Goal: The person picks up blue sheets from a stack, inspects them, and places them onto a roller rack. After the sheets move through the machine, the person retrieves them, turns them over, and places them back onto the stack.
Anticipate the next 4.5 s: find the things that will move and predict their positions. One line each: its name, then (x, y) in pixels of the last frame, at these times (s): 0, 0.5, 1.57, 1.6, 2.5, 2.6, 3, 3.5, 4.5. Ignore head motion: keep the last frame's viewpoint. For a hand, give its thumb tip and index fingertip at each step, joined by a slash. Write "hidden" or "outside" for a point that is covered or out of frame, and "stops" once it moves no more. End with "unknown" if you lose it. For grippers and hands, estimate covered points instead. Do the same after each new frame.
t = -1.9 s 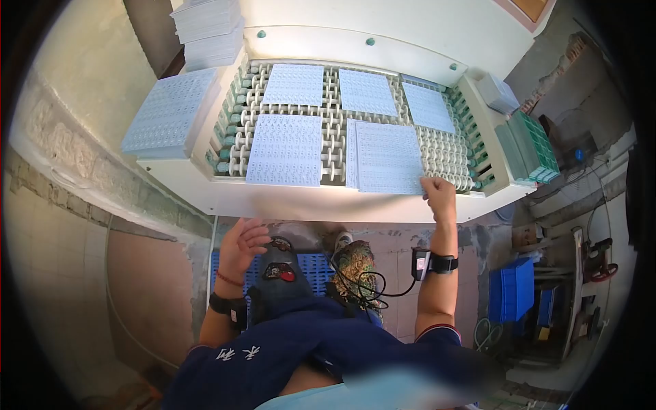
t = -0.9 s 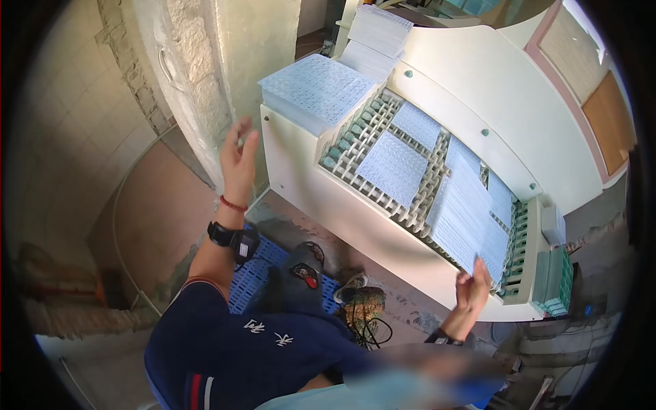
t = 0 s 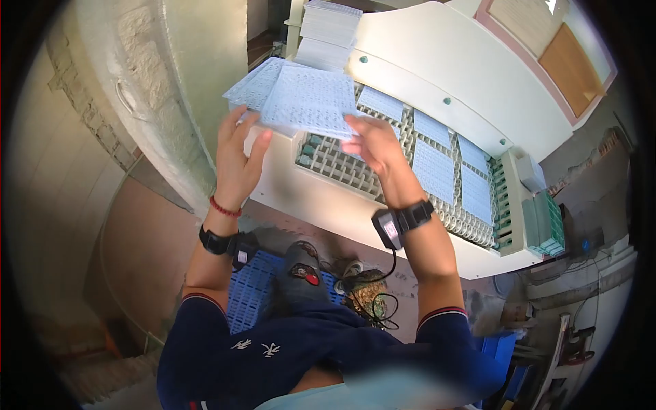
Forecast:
light blue patterned sheet: (310, 99) (367, 219) (365, 172) (363, 171) (375, 157) stops
light blue patterned sheet: hidden hidden (320, 231) (320, 230) (428, 194) (427, 194) (434, 143) stops
light blue patterned sheet: hidden hidden hidden hidden (305, 227) (307, 227) (347, 223) (476, 208) (473, 178)
light blue patterned sheet: hidden hidden hidden hidden hidden hidden hidden (346, 228) (387, 229)
left hand: (265, 132)/(255, 116) (330, 218)/(351, 216) (290, 237)/(299, 220) (290, 237)/(299, 221) (282, 238)/(293, 219) (288, 237)/(298, 218) (328, 235)/(331, 215) (320, 239)/(324, 220) (338, 238)/(354, 232)
right hand: (349, 115)/(344, 123) (403, 246)/(396, 247) (394, 206)/(387, 210) (392, 203)/(384, 208) (455, 218)/(453, 223) (455, 218)/(456, 221) (403, 247)/(398, 251) (499, 226)/(494, 229) (405, 261)/(398, 265)

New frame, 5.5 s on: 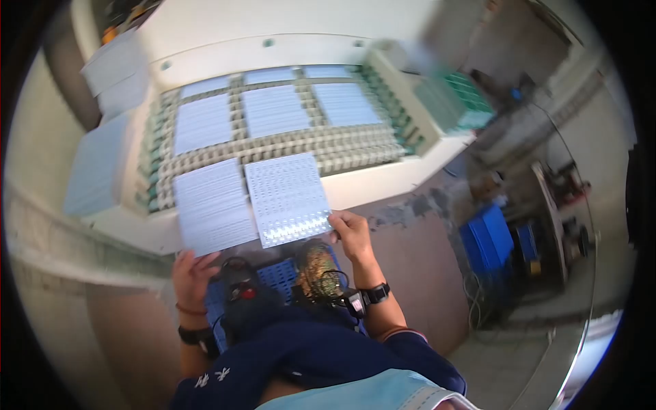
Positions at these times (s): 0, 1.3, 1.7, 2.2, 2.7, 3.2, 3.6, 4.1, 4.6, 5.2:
light blue patterned sheet: (289, 199) (241, 157) stops
light blue patterned sheet: (215, 207) (145, 170) stops
light blue patterned sheet: hidden (86, 178) (82, 184) (115, 219) (193, 237) (308, 123) (236, 138) stops
light blue patterned sheet: hidden hidden hidden hidden hidden (175, 255) (176, 261) (171, 261) (174, 207) (161, 181)
light blue patterned sheet: hidden hidden hidden hidden hidden hidden hidden hidden (174, 274) (200, 235)
left hand: (189, 252)/(198, 243) (63, 229)/(58, 223) (75, 216)/(63, 216) (103, 251)/(123, 224) (198, 262)/(198, 235) (188, 277)/(184, 253) (190, 281)/(186, 259) (190, 286)/(189, 263) (171, 306)/(172, 282) (187, 269)/(190, 248)
right hand: (332, 215)/(327, 218) (260, 197)/(262, 208) (107, 177)/(125, 178) (181, 202)/(189, 214) (261, 236)/(272, 223) (372, 121)/(370, 126) (349, 128)/(353, 122) (261, 236)/(263, 242) (248, 196)/(249, 203) (270, 223)/(270, 226)

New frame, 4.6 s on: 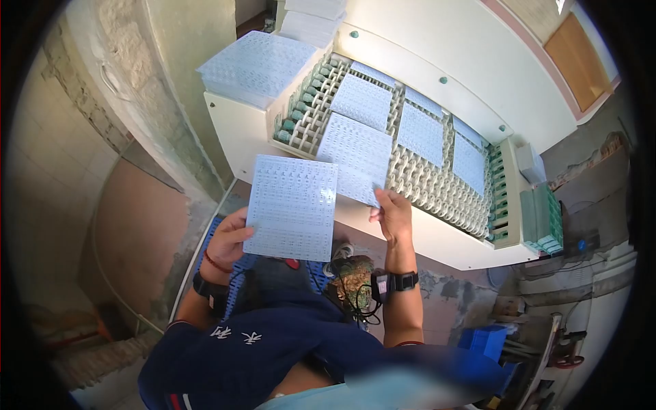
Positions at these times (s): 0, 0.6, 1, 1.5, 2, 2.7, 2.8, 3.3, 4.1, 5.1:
light blue patterned sheet: (356, 158) (361, 129) stops
light blue patterned sheet: hidden hidden (409, 173) (440, 121) stops
light blue patterned sheet: (292, 207) (358, 190) (425, 178) (470, 203) (526, 190) stops
light blue patterned sheet: hidden hidden (330, 197) (339, 204) (320, 195) (245, 65) (250, 65) (394, 180) (409, 203) (476, 199)
light blue patterned sheet: hidden hidden hidden hidden hidden hidden hidden hidden (363, 170) (437, 168)
left hand: (252, 229)/(267, 210) (299, 211)/(310, 195) (288, 213)/(298, 199) (291, 218)/(301, 205) (286, 210)/(296, 195) (215, 80)/(203, 72) (215, 84)/(207, 76) (280, 183)/(306, 182) (277, 173)/(288, 178) (184, 75)/(175, 70)
right hand: (380, 189)/(373, 196) (387, 223)/(382, 225) (443, 212)/(440, 214) (487, 234)/(487, 235) (346, 237)/(340, 239) (291, 89)/(289, 97) (287, 87)/(285, 94) (377, 210)/(369, 216) (424, 237)/(416, 240) (425, 216)/(415, 219)

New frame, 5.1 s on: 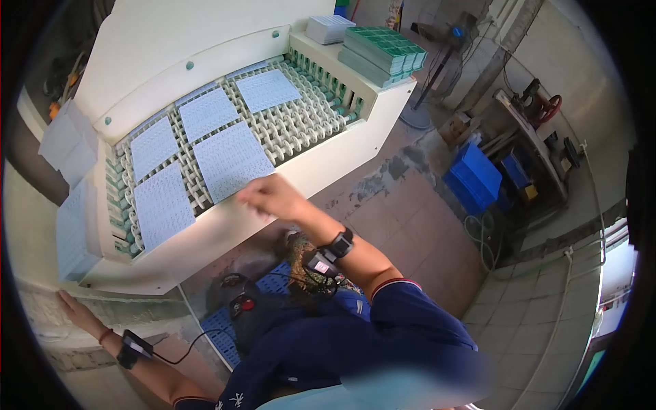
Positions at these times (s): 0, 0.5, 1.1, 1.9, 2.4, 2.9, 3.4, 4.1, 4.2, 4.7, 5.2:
light blue patterned sheet: (72, 228) (74, 227) (105, 227) (191, 230) (285, 102) (265, 91) stops
light blue patterned sheet: hidden hidden hidden hidden (184, 257) (186, 258) (192, 254) (174, 197) (160, 202) (152, 183) (152, 183)
light blue patterned sheet: hidden hidden hidden hidden hidden hidden hidden (184, 292) (184, 291) (188, 254) (236, 145)
left hand: (60, 294)/(57, 294) (67, 278)/(64, 278) (90, 297)/(98, 276) (180, 272)/(173, 255) (174, 294)/(168, 277) (178, 293)/(169, 276) (182, 287)/(176, 269) (156, 326)/(164, 308) (158, 325)/(166, 308) (169, 287)/(169, 271) (168, 291)/(167, 276)
right hand: (241, 195)/(242, 204) (96, 221)/(114, 227) (122, 219)/(128, 227) (228, 213)/(234, 216) (313, 99)/(319, 101) (254, 178)/(258, 168) (231, 250)/(237, 254) (208, 198)/(211, 206) (189, 202)/(193, 208) (223, 241)/(231, 248) (265, 137)/(275, 146)

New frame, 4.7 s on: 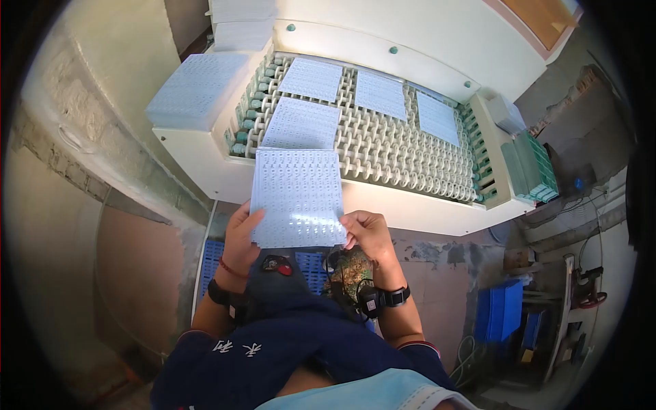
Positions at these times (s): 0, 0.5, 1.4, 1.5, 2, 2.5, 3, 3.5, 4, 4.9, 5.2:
light blue patterned sheet: hidden (384, 143) (384, 116) stops
light blue patterned sheet: (298, 198) (392, 146) (438, 140) stops
light blue patterned sheet: hidden (293, 200) (338, 193) (330, 189) (240, 112) (169, 96) (209, 145) (364, 169) (298, 137) (314, 109) (314, 109)
light blue patterned sheet: hidden hidden hidden hidden hidden hidden hidden (286, 174) (256, 196) (383, 143) (391, 120)
light blue patterned sheet: hidden hidden hidden hidden hidden hidden hidden hidden hidden (284, 191) (304, 186)
left hand: (262, 211)/(271, 198) (256, 214)/(264, 200) (269, 201)/(276, 184) (258, 197)/(265, 181) (135, 125)/(125, 118) (149, 112)/(143, 112) (201, 159)/(223, 149) (257, 193)/(273, 186) (225, 221)/(236, 211) (245, 206)/(261, 202) (261, 201)/(277, 199)
right hand: (343, 216)/(340, 225) (424, 164)/(424, 175) (335, 217)/(332, 226) (330, 215)/(326, 223) (320, 140)/(317, 149) (218, 97)/(225, 107) (314, 162)/(314, 171) (400, 197)/(392, 204) (334, 157)/(327, 166) (412, 163)/(418, 161) (339, 219)/(348, 209)

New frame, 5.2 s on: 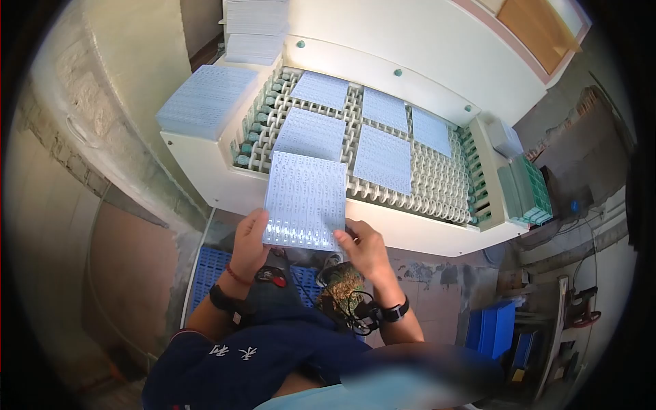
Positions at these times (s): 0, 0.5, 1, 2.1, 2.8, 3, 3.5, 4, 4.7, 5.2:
light blue patterned sheet: (305, 201) (415, 179) (445, 173) (428, 143) stops
light blue patterned sheet: hidden (328, 207) (314, 215) (314, 199) (391, 188) (432, 204) (442, 200) (428, 190) stops
light blue patterned sheet: hidden hidden hidden hidden (306, 168) (294, 150) stops
light blue patterned sheet: hidden hidden hidden hidden (384, 188) (371, 167) stops
bunch of light blue sheets: hidden hidden hidden hidden hidden hidden (202, 98) (202, 98) (252, 128) (317, 208)
left hand: (262, 212)/(277, 212) (267, 214)/(281, 213) (255, 223)/(272, 226) (273, 199)/(283, 202) (270, 160)/(269, 164) (270, 169)/(251, 158) (245, 166)/(227, 142) (172, 125)/(155, 119) (206, 180)/(207, 161) (280, 220)/(304, 213)
right hand: (336, 234)/(344, 225) (430, 194)/(425, 195) (432, 197)/(446, 189) (350, 228)/(351, 230) (423, 214)/(419, 219) (458, 225)/(453, 230) (464, 228)/(458, 233) (324, 183)/(330, 190) (303, 139)/(297, 144) (357, 231)/(350, 235)

